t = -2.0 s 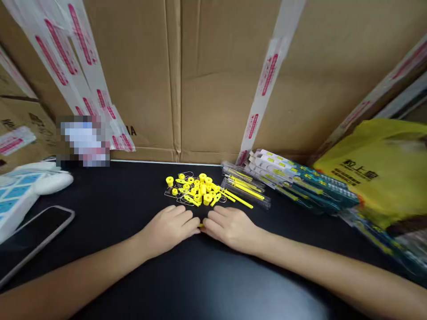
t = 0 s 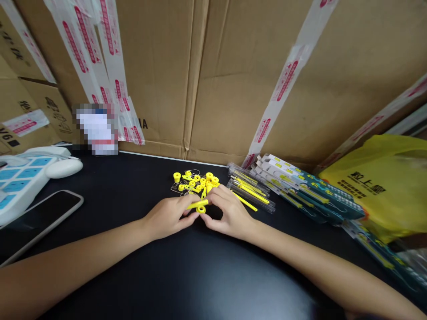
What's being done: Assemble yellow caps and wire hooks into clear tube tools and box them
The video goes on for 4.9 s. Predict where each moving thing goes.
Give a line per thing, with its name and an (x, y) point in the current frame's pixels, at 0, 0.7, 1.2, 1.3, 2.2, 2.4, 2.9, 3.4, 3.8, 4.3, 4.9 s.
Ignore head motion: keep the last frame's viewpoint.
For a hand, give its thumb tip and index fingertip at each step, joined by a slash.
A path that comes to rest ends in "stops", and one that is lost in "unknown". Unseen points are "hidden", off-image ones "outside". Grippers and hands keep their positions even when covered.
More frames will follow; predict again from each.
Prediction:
yellow rod with metal tip: (195, 205) (192, 216) (195, 207) (196, 206) (198, 208) (199, 210) (197, 218) (192, 200) (187, 194) (183, 179) (189, 183)
round yellow cap: (202, 210) (208, 204) (211, 206) (211, 205) (211, 206) (209, 208) (203, 218) (186, 201) (178, 197) hidden hidden
left hand: (194, 211)/(199, 205) (194, 219)/(201, 209) (192, 209)/(192, 211) (193, 209)/(192, 213) (196, 212)/(198, 209) (196, 212)/(199, 210) (197, 223)/(201, 218) (188, 205)/(192, 202) (185, 198)/(190, 194) (184, 182)/(182, 186) (187, 186)/(187, 189)
right hand: (203, 211)/(205, 207) (204, 211)/(209, 205) (208, 213)/(213, 206) (208, 213)/(213, 205) (208, 214)/(214, 207) (206, 215)/(213, 210) (200, 225)/(208, 224) (216, 195)/(225, 205) (214, 199)/(213, 201) (214, 193)/(212, 195) (202, 176)/(205, 175)

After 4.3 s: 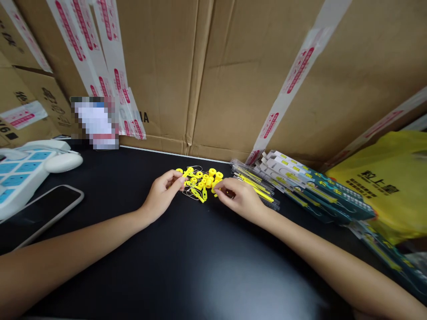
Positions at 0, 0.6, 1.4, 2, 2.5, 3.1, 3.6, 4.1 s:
yellow rod with metal tip: (185, 176) (191, 180) (184, 175) (193, 189) (198, 216) (195, 210) (197, 207) (200, 208)
metal wire hook: hidden hidden hidden (209, 204) (214, 218) (210, 219) (208, 214) (205, 214)
left hand: (186, 178)/(184, 183) (190, 183)/(189, 186) (184, 179)/(184, 183) (194, 191)/(192, 197) (202, 222)/(200, 220) (200, 217)/(200, 212) (198, 208)/(200, 209) (203, 210)/(198, 217)
right hand: (217, 190)/(215, 193) (205, 172)/(208, 172) (190, 185)/(188, 186) (214, 205)/(212, 209) (207, 221)/(213, 221) (210, 222)/(214, 219) (211, 206)/(215, 209) (208, 206)/(215, 208)

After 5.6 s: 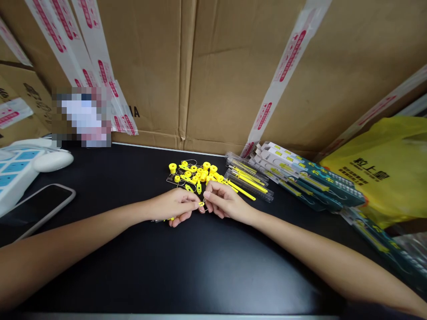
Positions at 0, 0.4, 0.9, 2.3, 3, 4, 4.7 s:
left hand: (202, 206)/(199, 212) (199, 204)/(197, 212) (199, 205)/(199, 215) (199, 198)/(198, 211) (202, 201)/(198, 211) stops
right hand: (203, 194)/(210, 203) (200, 199)/(209, 204) (201, 202)/(209, 202) (201, 197)/(212, 202) (202, 200)/(211, 203) (200, 202)/(210, 206) (202, 206)/(209, 206)

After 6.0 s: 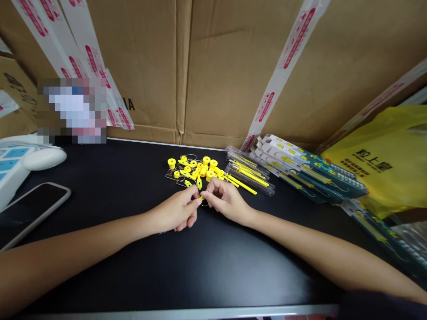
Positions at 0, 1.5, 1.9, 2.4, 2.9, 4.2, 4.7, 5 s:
yellow rod with metal tip: (190, 207) (196, 203) (195, 203) (197, 205) (197, 204) (201, 203) (190, 192) (193, 180)
round yellow cap: hidden hidden hidden hidden hidden hidden (179, 193) (187, 175)
metal wire hook: (204, 204) (206, 201) (206, 204) (205, 204) (203, 203) (209, 201) (214, 193) (217, 203)
left hand: (201, 200)/(199, 205) (200, 204)/(198, 211) (200, 205)/(194, 214) (198, 207)/(196, 215) (199, 206)/(198, 213) (208, 200)/(201, 207) (191, 169)/(192, 173) (174, 149)/(195, 160)
right hand: (199, 194)/(210, 198) (207, 203)/(211, 208) (208, 208)/(212, 210) (205, 208)/(213, 210) (204, 201)/(213, 205) (204, 212)/(206, 197) (206, 194)/(211, 193) (206, 189)/(213, 194)

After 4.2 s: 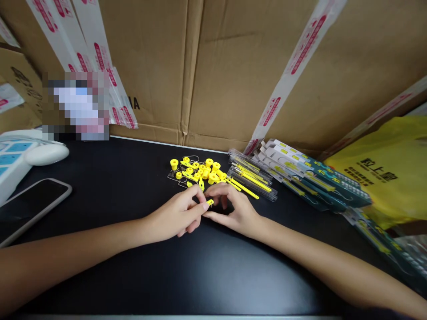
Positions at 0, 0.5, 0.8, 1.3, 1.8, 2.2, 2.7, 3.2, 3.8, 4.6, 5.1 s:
yellow rod with metal tip: (204, 205) (193, 194) (197, 182) (198, 177) (191, 172) (192, 177) (190, 190) (193, 180) (194, 186) (189, 194) (188, 200)
round yellow cap: hidden (181, 194) (190, 176) (206, 194) (198, 190) (191, 198) hidden hidden hidden hidden hidden
metal wire hook: (212, 204) (217, 196) (220, 206) (216, 207) (204, 205) (196, 213) hidden hidden (149, 203) (147, 205) (149, 209)
flat yellow plastic clip: hidden hidden hidden hidden hidden hidden hidden hidden (216, 185) (209, 188) (213, 195)
left hand: (211, 204)/(204, 210) (195, 171)/(196, 174) (179, 150)/(199, 162) (202, 175)/(204, 179) (193, 166)/(198, 166) (196, 171)/(203, 170) (195, 181)/(201, 187) (198, 180)/(199, 178) (201, 186)/(202, 194) (200, 192)/(197, 197) (205, 195)/(201, 204)
right hand: (206, 215)/(209, 200) (209, 196)/(213, 196) (209, 192)/(216, 197) (209, 197)/(209, 201) (202, 212)/(200, 215) (199, 224)/(193, 221) (215, 191)/(214, 186) (226, 172)/(226, 174) (219, 186)/(219, 189) (210, 194)/(208, 188) (211, 199)/(213, 197)

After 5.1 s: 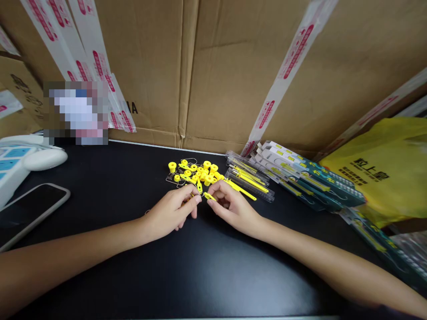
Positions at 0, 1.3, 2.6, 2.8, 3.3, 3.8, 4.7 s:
yellow rod with metal tip: (186, 203) (180, 216) (188, 210) (186, 215) (182, 223) (180, 223) (183, 216)
metal wire hook: (147, 212) (158, 245) hidden hidden (152, 242) (151, 241) (155, 237)
flat yellow plastic clip: (210, 197) (213, 205) (207, 202) (206, 201) (208, 200) (210, 196) (206, 187)
left hand: (202, 198)/(199, 207) (201, 199)/(197, 207) (203, 198)/(202, 210) (203, 199)/(201, 211) (204, 197)/(200, 215) (206, 199)/(209, 211) (203, 196)/(209, 200)
right hand: (209, 202)/(210, 199) (209, 205)/(209, 207) (206, 201)/(214, 206) (207, 203)/(214, 205) (210, 201)/(219, 206) (216, 192)/(209, 190) (246, 172)/(252, 171)

